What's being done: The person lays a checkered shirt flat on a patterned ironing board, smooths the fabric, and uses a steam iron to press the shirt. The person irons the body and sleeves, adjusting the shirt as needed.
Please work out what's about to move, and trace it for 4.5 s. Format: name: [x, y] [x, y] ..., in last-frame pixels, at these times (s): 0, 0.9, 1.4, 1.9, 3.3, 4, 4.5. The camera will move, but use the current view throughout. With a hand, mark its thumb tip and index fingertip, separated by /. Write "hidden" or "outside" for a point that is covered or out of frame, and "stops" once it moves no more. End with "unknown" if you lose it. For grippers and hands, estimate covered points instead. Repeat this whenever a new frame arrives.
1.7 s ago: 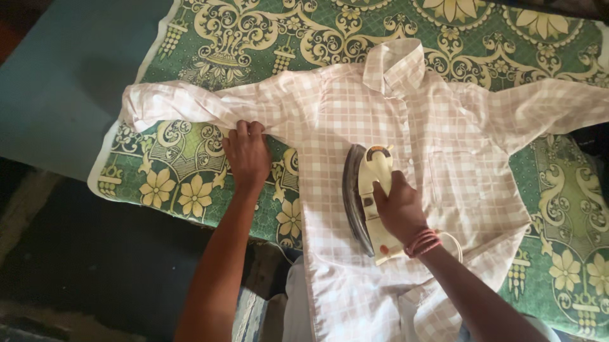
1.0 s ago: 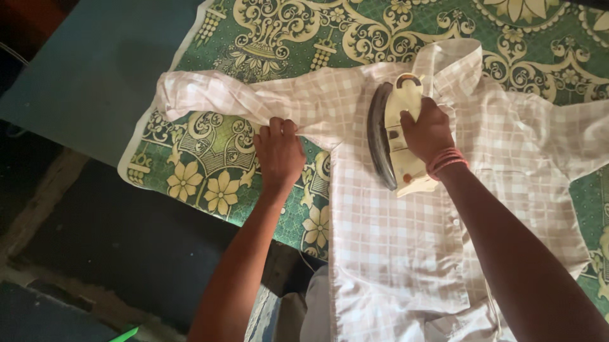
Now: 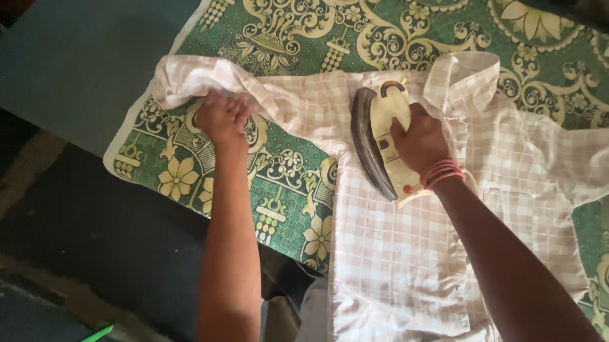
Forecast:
beige and white checkered shirt: [447, 201] [443, 200] [436, 195] [437, 194] [440, 194] [435, 191] [432, 195]
left hand: [224, 99]/[222, 96] [159, 112]/[146, 112] [124, 109]/[116, 105] [117, 116]/[123, 112] [99, 117]/[98, 120] [82, 126]/[91, 130] [11, 111]/[14, 109]

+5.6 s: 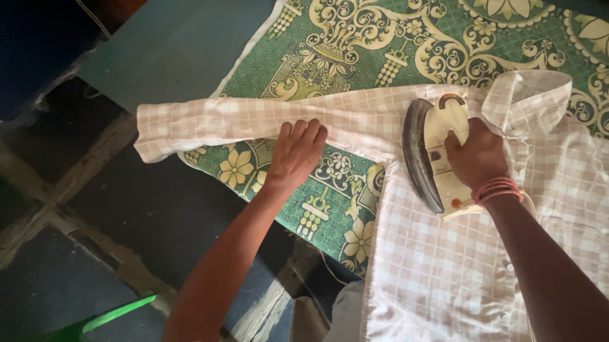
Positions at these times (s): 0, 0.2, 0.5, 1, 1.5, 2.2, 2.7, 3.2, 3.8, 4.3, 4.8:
left hand: [313, 142]/[318, 129] [308, 139]/[316, 126] [307, 131]/[310, 127] [307, 131]/[307, 124] [303, 136]/[305, 133] [301, 102]/[296, 97] [263, 82]/[257, 67] [161, 136]/[150, 149] [153, 132]/[155, 129] [136, 152]/[115, 141] [200, 92]/[198, 96]

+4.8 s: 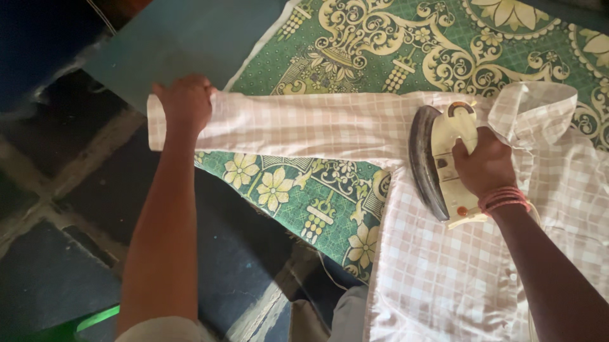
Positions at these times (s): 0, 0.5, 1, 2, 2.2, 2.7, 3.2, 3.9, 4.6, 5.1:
cream electric iron: [447, 163] [447, 164] [447, 155] [438, 177] [436, 171] [431, 170] [411, 130] [375, 130] [389, 136] [364, 125]
left hand: [211, 89]/[209, 94] [310, 90]/[313, 89] [339, 98]/[336, 94] [301, 151]/[296, 130] [312, 164]/[311, 153] [294, 148]/[294, 142] [290, 145]/[285, 139] [293, 143]/[288, 126] stops
right hand: [458, 141]/[471, 138] [457, 140]/[470, 137] [455, 133]/[468, 129] [446, 157]/[460, 152] [444, 147]/[458, 142] [435, 152]/[444, 142] [416, 112]/[427, 92] [383, 115]/[385, 96] [395, 124]/[399, 100] [364, 110]/[379, 95]

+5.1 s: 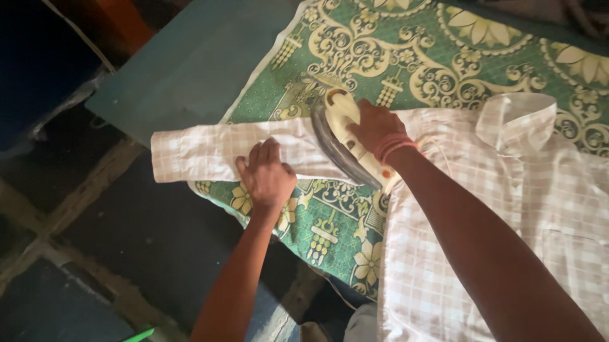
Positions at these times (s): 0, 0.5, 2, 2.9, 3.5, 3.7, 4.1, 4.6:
cream electric iron: [350, 139] [452, 222] [452, 174] [443, 266] [464, 236] [456, 258] [425, 308] [415, 264]
right hand: [349, 125]/[362, 110] [456, 201]/[474, 202] [454, 153]/[470, 155] [456, 234]/[454, 242] [482, 206]/[488, 214] [459, 237]/[464, 242] [421, 295]/[422, 266] [418, 249]/[424, 236]

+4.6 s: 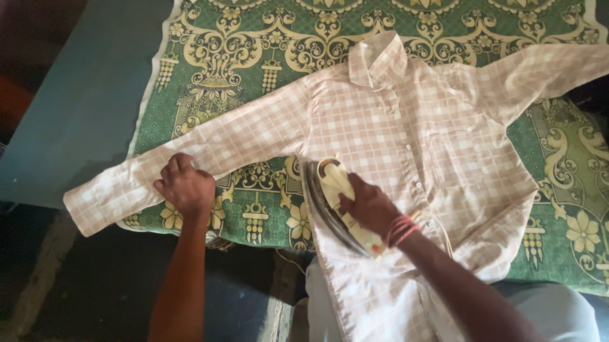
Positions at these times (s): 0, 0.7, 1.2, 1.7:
cream electric iron: [343, 208] [391, 234] [423, 269] [412, 251]
left hand: [195, 171]/[188, 158] [197, 171]/[188, 158] [195, 168]/[187, 159] [284, 192]/[279, 179]
right hand: [339, 194]/[343, 182] [390, 225]/[392, 209] [422, 257]/[435, 244] [407, 234]/[418, 224]

